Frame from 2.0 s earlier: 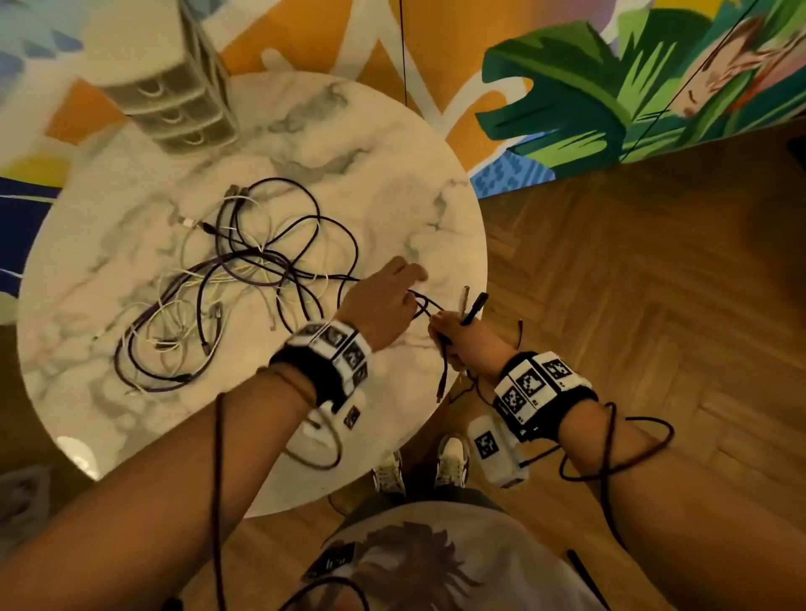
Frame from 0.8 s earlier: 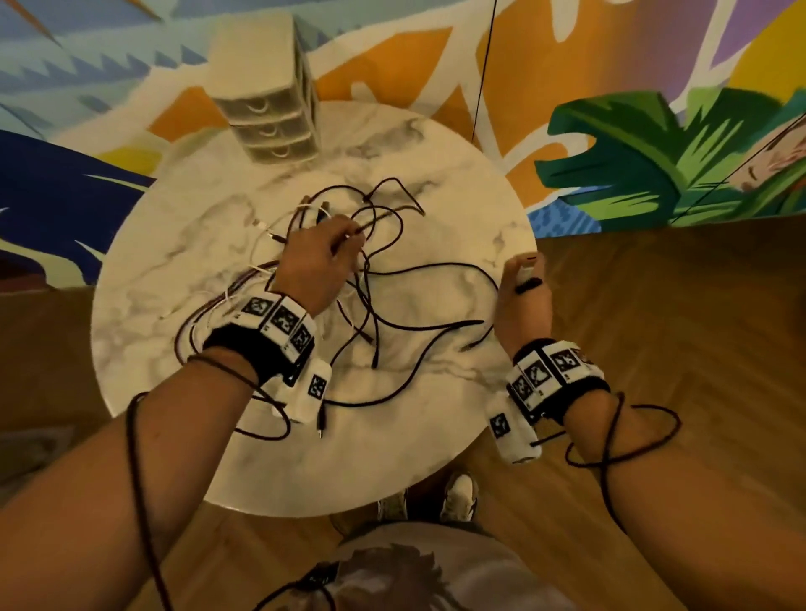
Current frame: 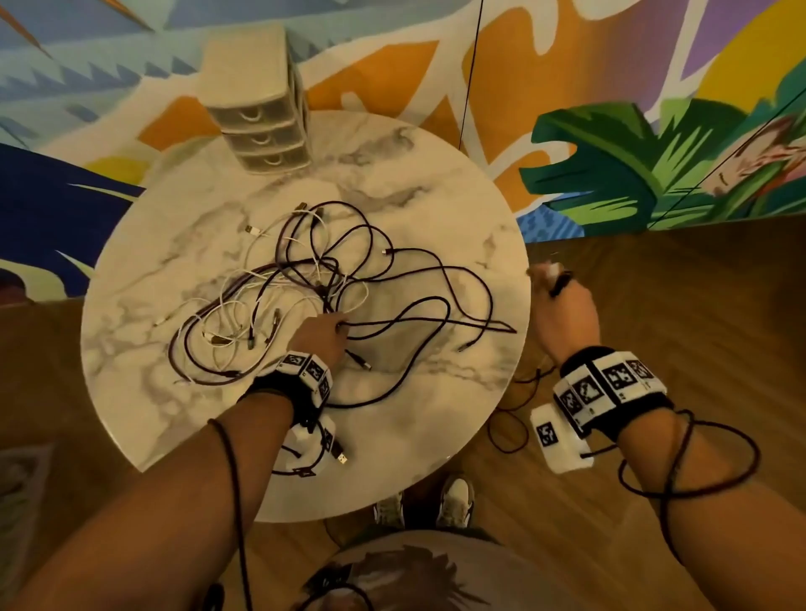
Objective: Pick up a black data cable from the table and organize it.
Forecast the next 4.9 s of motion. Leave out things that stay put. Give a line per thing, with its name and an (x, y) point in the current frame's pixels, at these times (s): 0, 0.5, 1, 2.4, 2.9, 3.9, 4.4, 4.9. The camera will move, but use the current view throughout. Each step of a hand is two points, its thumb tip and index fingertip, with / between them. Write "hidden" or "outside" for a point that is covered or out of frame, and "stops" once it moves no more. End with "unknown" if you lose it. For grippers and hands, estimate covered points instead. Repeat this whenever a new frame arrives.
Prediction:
bundle of data cables: (554, 287) (427, 312) (491, 309) (561, 346) (559, 352) (615, 289) (607, 278) (605, 260)
black data cable: (422, 320) (385, 322) (404, 309) (493, 322) (518, 373) hidden hidden hidden
left hand: (345, 323)/(348, 320) (358, 329)/(352, 333) (333, 307)/(329, 303) (485, 270)/(492, 289) (552, 319)/(557, 318) (682, 257)/(635, 297) outside/(719, 238) outside/(693, 177)
right hand: (540, 274)/(523, 278) (407, 298)/(428, 329) (474, 298)/(477, 321) (542, 319)/(525, 341) (507, 335)/(503, 344) (561, 361)/(587, 390) (596, 422)/(594, 437) (648, 445)/(629, 474)

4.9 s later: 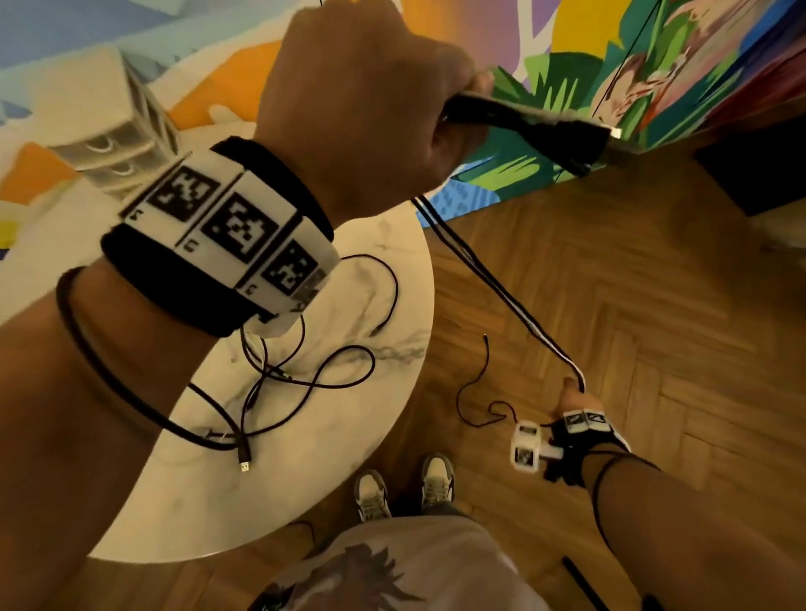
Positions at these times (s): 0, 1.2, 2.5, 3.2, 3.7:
bundle of data cables: (460, 214) (478, 312) (432, 337) (427, 304) (431, 284)
black data cable: (382, 265) (382, 265) (365, 303) (292, 294) (325, 269)
left hand: (502, 70)/(429, 113) (469, 343)/(468, 331) (347, 282)/(373, 292) (289, 380)/(285, 356) (341, 300)/(339, 307)
right hand: (565, 376)/(557, 407) (456, 284)/(423, 290) (397, 323)/(411, 348) (392, 287)/(410, 317) (389, 262)/(408, 289)

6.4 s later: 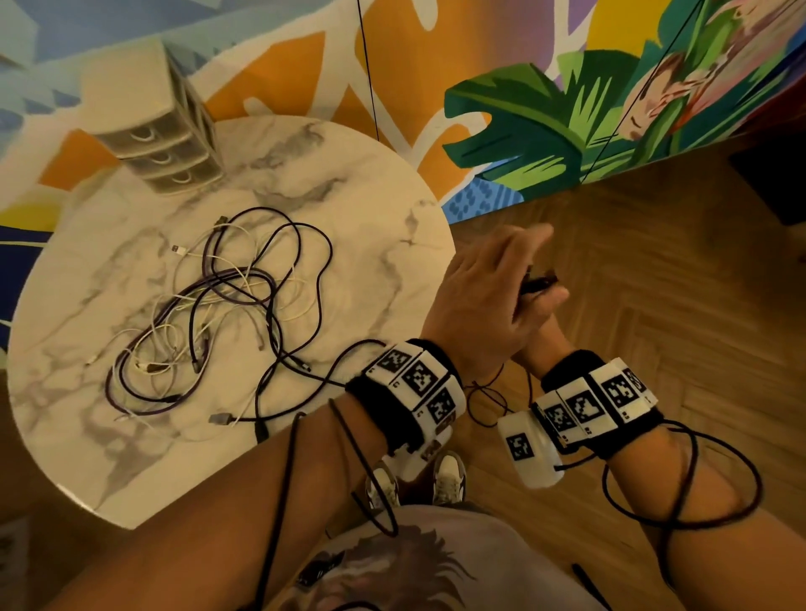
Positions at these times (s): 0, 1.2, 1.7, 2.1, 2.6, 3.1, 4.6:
bundle of data cables: (529, 296) (522, 317) (500, 307) (495, 312) (461, 332) (407, 313) (473, 262)
black data cable: (277, 271) (277, 271) (277, 271) (277, 271) (277, 271) (309, 287) (346, 305)
left hand: (557, 287)/(545, 235) (533, 315)/(503, 353) (499, 348)/(503, 311) (320, 374)/(312, 380) (286, 401)/(267, 391) (346, 299)/(349, 290) (278, 298)/(278, 314)
right hand: (511, 286)/(500, 279) (499, 392)/(503, 377) (451, 292)/(418, 324) (474, 280)/(452, 314) (428, 317)/(416, 355) (364, 308)/(360, 333) (471, 205)/(457, 267)

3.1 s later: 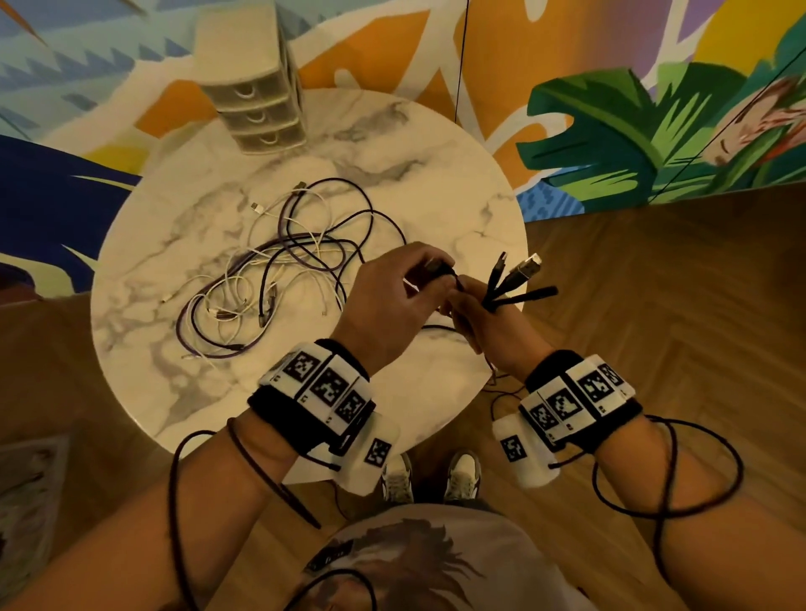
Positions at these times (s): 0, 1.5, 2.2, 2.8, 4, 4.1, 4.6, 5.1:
bundle of data cables: (497, 300) (588, 257) (509, 258) (573, 240) (510, 247) (512, 250) (556, 269) (684, 309)
black data cable: (409, 258) (433, 282) (406, 300) (417, 258) (407, 278) (408, 278) (460, 308) (563, 289)
left hand: (447, 275)/(451, 267) (359, 266)/(354, 282) (365, 329)/(363, 334) (322, 305)/(321, 295) (313, 329)/(319, 319) (305, 321)/(312, 312) (431, 361)/(428, 330) (540, 364)/(524, 369)
right hand: (453, 288)/(446, 312) (596, 199)/(571, 259) (487, 230)/(448, 264) (583, 201)/(528, 208) (496, 217)/(473, 235) (501, 223)/(482, 237) (538, 238)/(520, 257) (710, 251)/(648, 259)

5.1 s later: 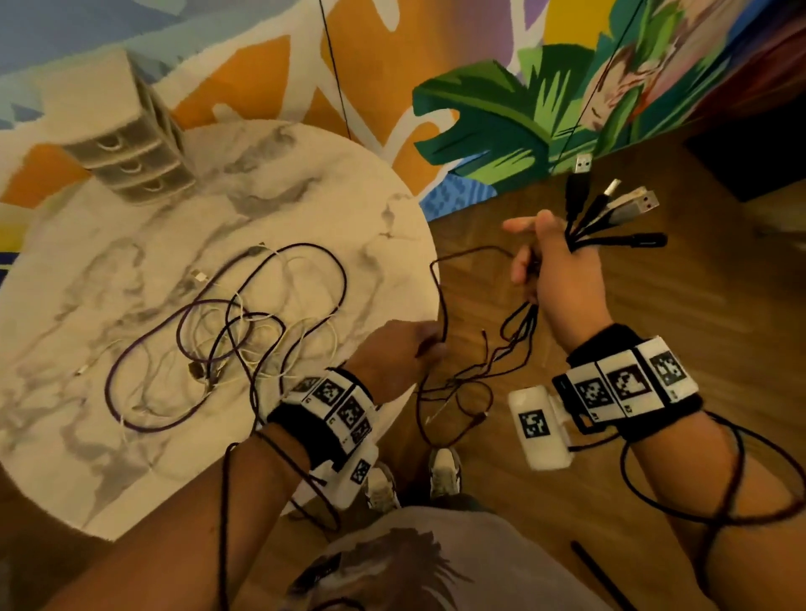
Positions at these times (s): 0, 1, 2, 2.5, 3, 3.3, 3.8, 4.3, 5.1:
bundle of data cables: (544, 265) (576, 200) (571, 183) (560, 177) (550, 234) (543, 247) (575, 230) (562, 255) (451, 327)
black data cable: (258, 378) (258, 378) (258, 378) (258, 378) (258, 378) (258, 378) (258, 378) (353, 364) (389, 375)
left hand: (448, 345)/(434, 353) (625, 175)/(594, 209) (651, 119)/(573, 128) (587, 163)/(558, 201) (571, 272)/(578, 251) (560, 281)/(549, 288) (454, 395)/(444, 400) (434, 379)/(435, 380) (389, 377)/(388, 372)
right hand: (550, 210)/(506, 228) (501, 308)/(529, 328) (582, 348)/(575, 367) (533, 314)/(532, 281) (498, 203)/(470, 238) (524, 194)/(483, 236) (573, 167)/(546, 210) (554, 205)/(540, 250) (421, 307)/(409, 343)

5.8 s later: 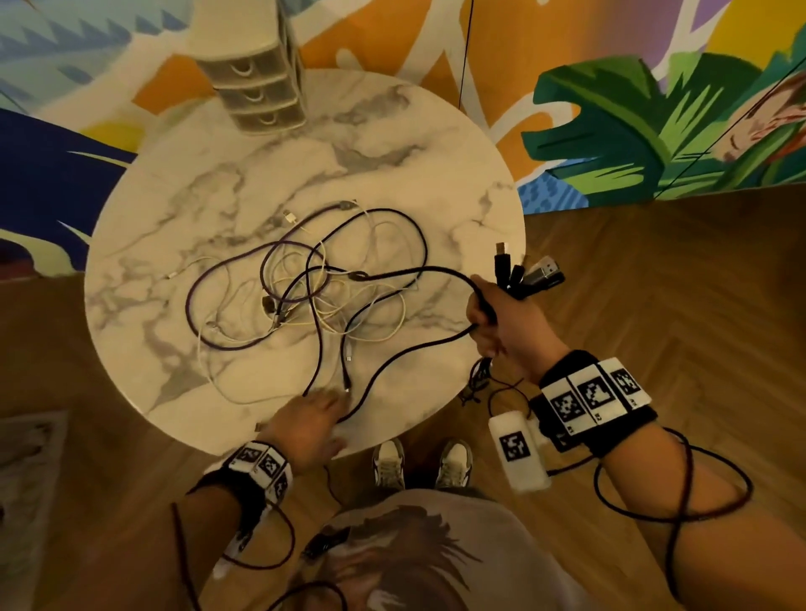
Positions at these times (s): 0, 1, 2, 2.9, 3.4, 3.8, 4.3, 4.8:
bundle of data cables: (497, 309) (517, 313) (588, 287) (544, 272) (586, 260) (478, 296) (652, 301) (755, 372)
black data cable: (422, 309) (463, 289) (490, 258) (529, 244) (456, 206) (436, 294) (587, 275) hidden
left hand: (344, 451)/(343, 417) (444, 272)/(444, 271) (511, 368)/(519, 356) (514, 267)/(499, 275) (340, 242)/(332, 256) (425, 295)/(409, 301) (516, 296)/(499, 333) (571, 393)/(572, 363)
right hand: (473, 275)/(486, 313) (488, 286)/(474, 312) (587, 229)/(564, 291) (517, 235)/(505, 265) (602, 202)/(549, 220) (444, 278)/(446, 320) (640, 249)/(608, 277) (758, 303)/(703, 340)

